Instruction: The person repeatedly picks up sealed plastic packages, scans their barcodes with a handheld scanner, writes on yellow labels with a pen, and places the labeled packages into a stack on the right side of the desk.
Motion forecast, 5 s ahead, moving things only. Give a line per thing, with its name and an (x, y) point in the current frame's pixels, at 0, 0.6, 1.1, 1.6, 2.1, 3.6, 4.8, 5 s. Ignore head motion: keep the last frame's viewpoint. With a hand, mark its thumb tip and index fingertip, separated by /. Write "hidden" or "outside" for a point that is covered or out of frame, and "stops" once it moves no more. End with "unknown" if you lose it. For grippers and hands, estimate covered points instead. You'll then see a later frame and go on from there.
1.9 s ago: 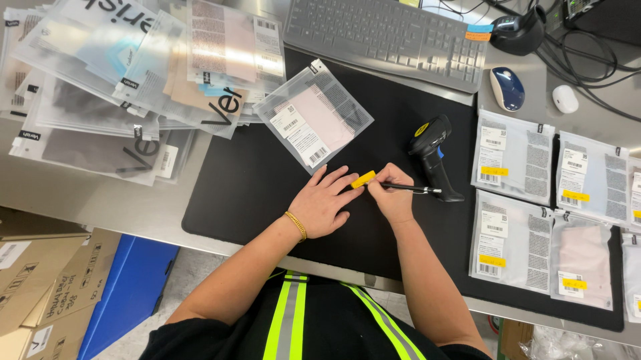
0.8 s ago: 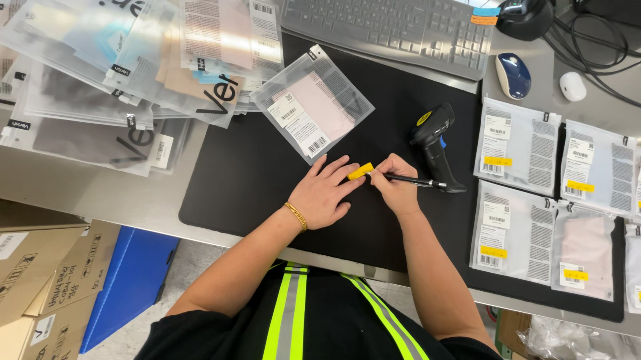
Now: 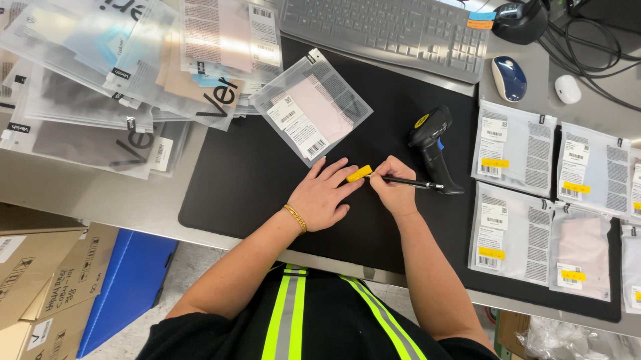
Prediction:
black pen: (411, 182) (412, 182) (399, 195) (362, 149) (356, 94) (610, 168) (409, 169) (430, 181)
black handheld barcode scanner: (433, 147) (433, 147) (433, 147) (433, 147) (433, 147) (433, 147) (409, 142) (386, 161)
clear package with pink garment: (311, 107) (311, 107) (311, 107) (311, 107) (309, 107) (589, 127) (589, 187) (589, 187)
clear package with pink garment: (231, 36) (231, 36) (231, 36) (231, 36) (231, 36) (231, 36) (303, 116) (307, 108)
yellow sticky label: (359, 173) (358, 178) (356, 179) (322, 145) (304, 145) (557, 163) (577, 204) (577, 204)
left hand: (346, 209)/(361, 181) (346, 210)/(360, 182) (346, 210)/(358, 183) (348, 206)/(357, 183) (348, 185)/(331, 151) (331, 170)/(326, 141) (276, 122)/(264, 119) (265, 100)/(268, 96)
right hand: (373, 174)/(379, 178) (378, 170)/(384, 174) (384, 166)/(376, 164) (343, 134)/(355, 131) (343, 101)/(363, 88) (586, 160)/(614, 153) (402, 167)/(422, 158) (398, 171)/(411, 169)

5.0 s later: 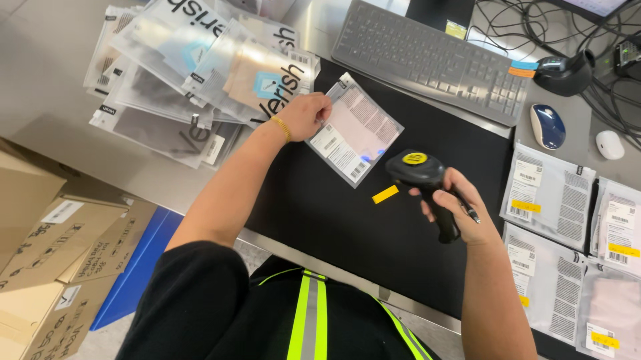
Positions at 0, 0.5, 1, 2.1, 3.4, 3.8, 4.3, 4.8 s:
black pen: (466, 207) (453, 210) (427, 237) (431, 215) (429, 213) (425, 214) (435, 215) (433, 216)
black handheld barcode scanner: (425, 184) (424, 183) (463, 186) stops
left hand: (317, 119)/(321, 116) (336, 158)/(347, 147) (371, 238)/(385, 210) stops
right hand: (435, 195)/(448, 194) (428, 200)/(446, 193) (428, 204)/(430, 199) (392, 205)/(395, 207) (395, 202)/(400, 207) (402, 192)/(404, 192) (397, 205)/(401, 208) (398, 204)/(402, 207)

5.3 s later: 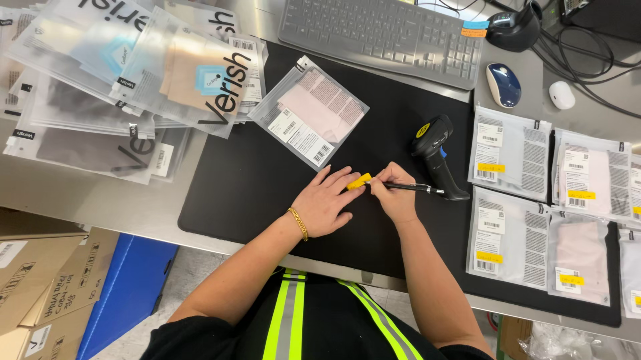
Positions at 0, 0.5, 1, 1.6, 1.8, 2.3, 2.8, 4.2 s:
black pen: (409, 187) (407, 187) (410, 186) (400, 203) (396, 204) (389, 197) (393, 212) (389, 193)
right hand: (374, 178)/(381, 183) (371, 180)/(378, 185) (374, 178)/(381, 182) (386, 175)/(378, 171) (378, 175)/(377, 174) (380, 171)/(390, 176) (389, 183)/(395, 190) (373, 175)/(389, 174)

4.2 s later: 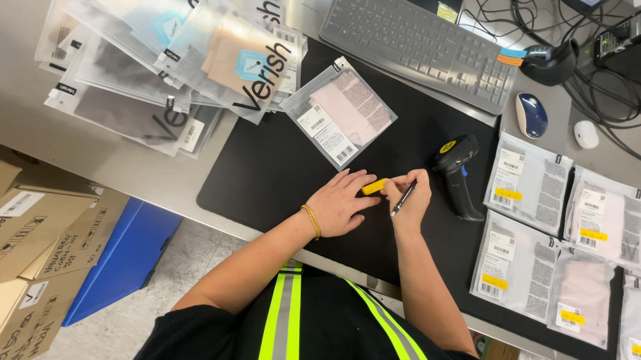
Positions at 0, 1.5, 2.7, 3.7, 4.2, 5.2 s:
black pen: (403, 199) (371, 143) (538, 166) (437, 196) (437, 197) (424, 187)
black handheld barcode scanner: (457, 173) (457, 173) (457, 173) (457, 165) (460, 168) (426, 158)
clear package with pink garment: (339, 113) (340, 111) (483, 96) (529, 179) stops
clear package with beige garment: (230, 58) (230, 58) (230, 58) (221, 40) (229, 11) (310, 97)
clear package with gray garment: hidden hidden hidden (275, 73) (296, 67) (294, 45)
yellow sticky label: (375, 186) (340, 149) (450, 135) (504, 190) stops
left hand: (360, 219)/(377, 201) (350, 208)/(364, 187) (343, 181)/(342, 148) (271, 96)/(235, 59) (237, 37)/(237, 37) (309, 179)/(318, 159)
right hand: (389, 179)/(405, 181) (357, 141)/(369, 132) (550, 137)/(547, 148) (427, 187)/(446, 190) (429, 192)/(448, 192) (408, 178)/(429, 175)

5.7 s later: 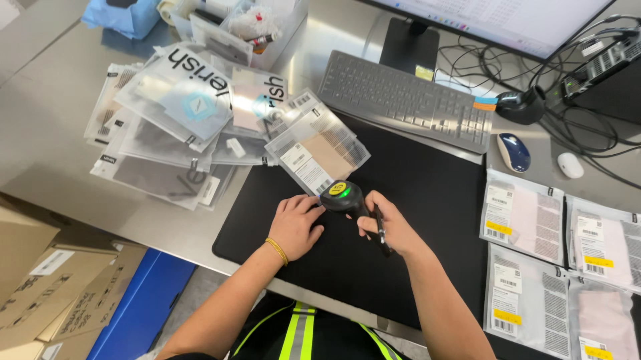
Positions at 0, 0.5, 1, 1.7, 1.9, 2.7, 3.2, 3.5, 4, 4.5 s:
black pen: (381, 228) (440, 218) (499, 159) (500, 161) (499, 163) (502, 162) (514, 180) (442, 237) (413, 238) (413, 238)
black handheld barcode scanner: (353, 205) (446, 195) (443, 202) stops
clear package with beige garment: (319, 152) (334, 161) (329, 162) stops
blue and white computer mouse: (513, 152) (513, 152) (498, 146) (502, 157) (502, 157) (505, 157) (512, 151) stops
left hand: (319, 225)/(321, 203) (320, 198)/(328, 165) (336, 251)/(343, 222) (339, 254)/(344, 228) (339, 254)/(345, 229) (340, 256)/(345, 231) (349, 266)/(359, 243) (360, 259)/(372, 234) stops
right hand: (359, 218)/(373, 212) (425, 216)/(449, 211) (489, 153)/(509, 145) (490, 165)/(504, 151) (490, 166)/(504, 152) (493, 167)/(506, 152) (510, 160)/(497, 165) (405, 219)/(392, 224) (378, 228)/(383, 232) (380, 229)/(384, 233)

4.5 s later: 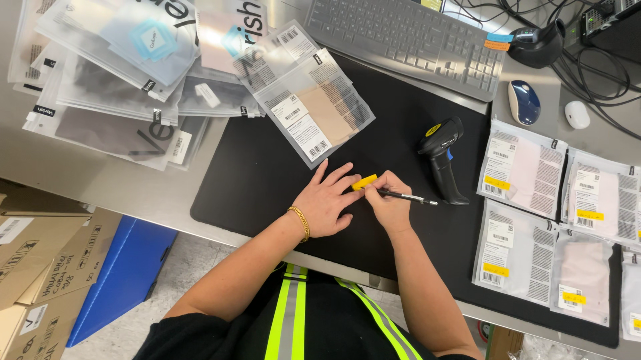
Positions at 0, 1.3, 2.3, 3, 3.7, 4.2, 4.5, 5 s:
black pen: (403, 195) (412, 196) (408, 194) (413, 195) (386, 204) (344, 142) (365, 112) (510, 162)
clear package with beige garment: (316, 108) (316, 108) (316, 108) (316, 108) (316, 108) (315, 110) (314, 110) (440, 86)
yellow sticky label: (364, 182) (363, 184) (363, 182) (363, 184) (362, 185) (320, 144) (321, 144) (408, 125)
left hand: (347, 218)/(363, 193) (348, 223)/(362, 194) (348, 220)/(364, 190) (348, 221)/(364, 192) (349, 222)/(363, 194) (345, 202)/(338, 168) (349, 191)/(330, 152) (339, 183)/(327, 146)
right hand: (368, 185)/(373, 189) (372, 189)/(376, 190) (374, 183)/(378, 187) (380, 182)/(384, 187) (373, 181)/(385, 181) (331, 132)/(345, 128) (348, 109)/(370, 101) (499, 112)/(514, 130)

